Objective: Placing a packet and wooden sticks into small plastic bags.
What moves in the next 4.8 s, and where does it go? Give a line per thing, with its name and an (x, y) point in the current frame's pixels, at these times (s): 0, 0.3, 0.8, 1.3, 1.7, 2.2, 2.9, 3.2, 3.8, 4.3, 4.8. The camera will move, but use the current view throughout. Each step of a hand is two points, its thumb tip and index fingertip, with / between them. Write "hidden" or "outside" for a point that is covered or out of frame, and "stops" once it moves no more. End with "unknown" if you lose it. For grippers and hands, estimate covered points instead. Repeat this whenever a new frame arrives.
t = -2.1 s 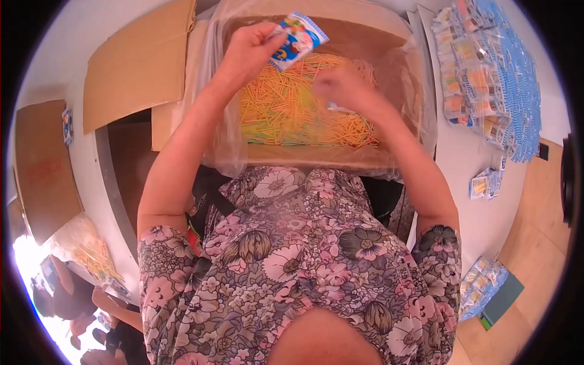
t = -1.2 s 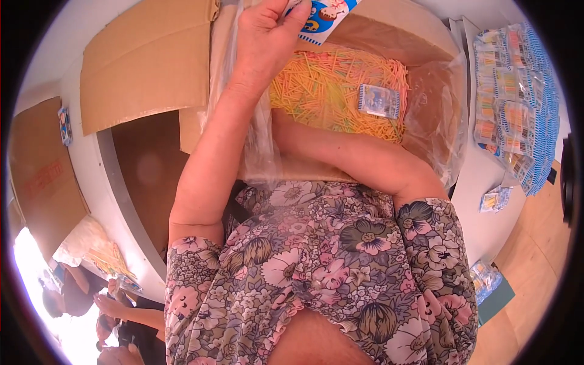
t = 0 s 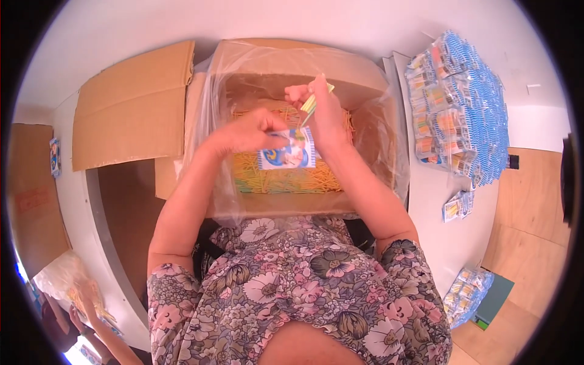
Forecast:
small blue-striped printed plastic bag: (287, 150) (306, 151) (321, 166) (327, 165) (342, 147) (316, 152) (337, 154) (337, 156) (343, 155) (448, 207) (451, 205)
bundle of yellow and green sticks: (316, 99) (324, 108) (324, 136) (341, 142) (377, 160) (346, 178) (363, 149) (361, 145) (342, 149) hidden hidden
left hand: (287, 146)/(290, 147) (305, 148)/(309, 144) (312, 162)/(319, 161) (318, 157)/(320, 157) (328, 145)/(334, 145) (307, 140)/(311, 143) (327, 154)/(332, 148) (327, 156)/(333, 150) (329, 152)/(333, 151) (320, 148)/(320, 143) (318, 144)/(316, 131)
right hand: (320, 77)/(306, 90) (321, 99)/(292, 106) (317, 132)/(309, 106) (346, 133)/(350, 137) (370, 137)/(372, 146) (340, 165)/(341, 165) (357, 127)/(360, 135) (356, 124)/(360, 134) (357, 148)/(361, 141) (458, 203)/(462, 199) (451, 211)/(458, 204)

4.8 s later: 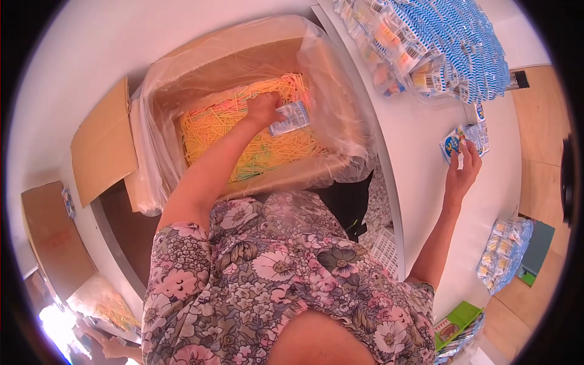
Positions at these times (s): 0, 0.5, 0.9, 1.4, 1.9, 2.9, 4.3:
small blue-striped printed plastic bag: (289, 119) (288, 117) (302, 112) (264, 109) (150, 86) (153, 88) (255, 128)
bundle of yellow sticks: hidden hidden hidden hidden hidden (204, 115) (256, 104)
left hand: (282, 120)/(277, 107) (280, 110)/(275, 106) (291, 107)/(295, 105) (247, 104)/(250, 104) (150, 90)/(154, 85) (153, 93)/(158, 89) (242, 129)/(245, 126)
right hand: (456, 153)/(462, 143) (440, 151)/(442, 142) (336, 139)/(347, 114) (259, 103)/(262, 91) (203, 146)/(202, 145) (206, 123)/(212, 123) (250, 85)/(261, 85)

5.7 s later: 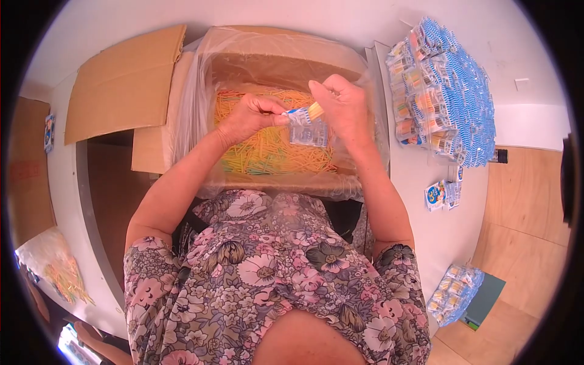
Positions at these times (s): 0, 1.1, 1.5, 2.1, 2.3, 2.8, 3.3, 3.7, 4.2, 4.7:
small blue-striped printed plastic bag: (297, 117) (256, 51) (255, 59) (278, 112) (289, 125) (286, 113) (289, 115) (290, 129) (286, 142) (282, 140)
bundle of yellow sticks: (316, 109) (251, 60) (251, 68) (271, 118) (282, 129) (278, 118) (280, 119) (282, 130) (277, 141) (272, 141)
small bunch of yellow sticks: hidden hidden (268, 106) (308, 82) (295, 94) (283, 86) (285, 88) (287, 103) (299, 106) (302, 103)
left hand: (284, 122)/(290, 118) (239, 59)/(245, 53) (242, 62)/(249, 60) (272, 106)/(278, 108) (280, 123)/(283, 123) (279, 107)/(283, 106) (280, 109)/(282, 111) (284, 120)/(287, 119) (282, 133)/(284, 133) (278, 131)/(280, 130)
right hand: (314, 86)/(321, 100) (243, 108)/(246, 106) (266, 93)/(272, 100) (297, 89)/(294, 92) (288, 102)/(286, 102) (294, 119)/(288, 117) (294, 99)/(308, 69) (289, 98)/(291, 93) (304, 92)/(308, 95) (290, 111)/(296, 109)

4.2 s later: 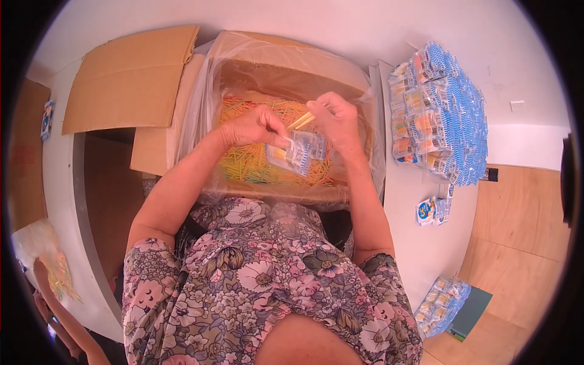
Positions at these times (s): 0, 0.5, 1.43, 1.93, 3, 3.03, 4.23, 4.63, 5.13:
small blue-striped printed plastic bag: (425, 211) (425, 211) (425, 211) (425, 211) (425, 211) (425, 211) (425, 211) (425, 211) (444, 206)
small blue-striped printed plastic bag: (289, 153) (285, 151) (295, 119) (295, 118) (292, 125) (293, 123) (291, 113) (375, 185) (412, 203)
bundle of yellow sticks: (280, 152) (275, 152) hidden hidden (283, 129) (284, 127) (282, 119) (370, 187) (411, 202)
small bunch of yellow sticks: (304, 120) (308, 117) (331, 116) (325, 104) (334, 108) (337, 109) hidden hidden hidden
left hand: (286, 145)/(287, 145) (282, 143)/(285, 141) (283, 119)/(287, 117) (283, 120)/(288, 118) (287, 126)/(291, 123) (286, 124)/(289, 120) (279, 111)/(288, 108) (266, 120)/(269, 113) (380, 207)/(396, 200)
right hand: (310, 106)/(313, 109) (296, 123)/(301, 122) (331, 107)/(332, 111) (319, 102)/(324, 104) (334, 105)/(335, 104) (336, 105)/(337, 105) (300, 117)/(307, 92) (393, 192)/(401, 181) (437, 205)/(447, 205)

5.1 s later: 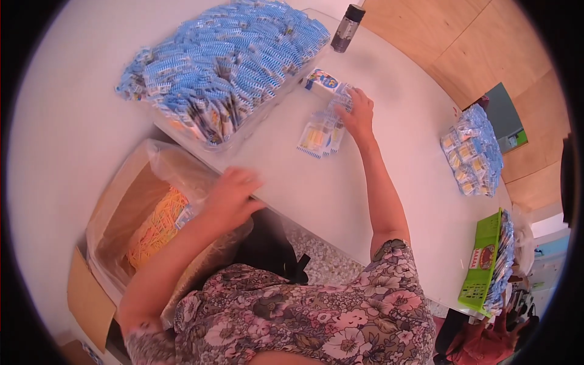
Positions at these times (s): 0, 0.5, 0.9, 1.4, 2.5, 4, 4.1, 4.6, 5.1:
small blue-striped printed plastic bag: (316, 138) (313, 149) (321, 152) (224, 121) (224, 102) hidden hidden hidden hidden
bundle of yellow sticks: (314, 139) (310, 149) (280, 140) (217, 123) (219, 108) hidden hidden hidden hidden
stack of filled blue-striped bags: (328, 130) (321, 134) (323, 150) (229, 120) (227, 99) hidden hidden hidden hidden
small blue-striped printed plastic bag: (184, 217) (184, 217) (184, 217) (184, 217) (184, 217) (184, 217) (184, 217) (196, 213) (173, 209)
left hand: (258, 205)/(260, 182) (305, 154)/(296, 129) (309, 165)/(306, 135) (190, 119)/(194, 103) (179, 121)/(172, 117) (154, 186)/(150, 171) (162, 212)/(158, 200) (195, 217)/(187, 208) (178, 217)/(178, 206)
right hand: (336, 109)/(346, 94) (329, 125)/(330, 116) (316, 162)/(323, 144) (223, 137)/(229, 120) (217, 112)/(245, 104) (237, 182)/(231, 169) (222, 209)/(216, 206) (230, 218)/(227, 215) (184, 206)/(185, 199)

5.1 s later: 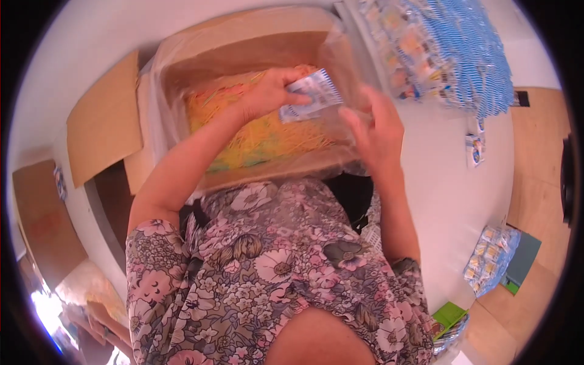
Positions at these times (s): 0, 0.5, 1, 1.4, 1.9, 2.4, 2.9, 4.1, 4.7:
small blue-striped printed plastic bag: (313, 92) (206, 52) (161, 62) (167, 62) (170, 62) (161, 49) (165, 44) hidden (166, 41)
bundle of yellow and orange sticks: hidden hidden hidden hidden hidden (229, 104) (229, 80) (242, 90) (249, 68)
left hand: (306, 102)/(312, 92) (199, 58)/(203, 54) (158, 54)/(163, 45) (155, 55)/(159, 46) (159, 55)/(162, 45) (164, 51)/(169, 43) (168, 51)/(175, 45) unknown
right hand: (351, 108)/(357, 102) (243, 114)/(245, 110) (229, 111)/(227, 110) (224, 131)/(223, 128) (214, 150)/(214, 146) (229, 112)/(231, 113) (227, 86)/(227, 88) (237, 95)/(243, 89) (233, 72)/(237, 82)

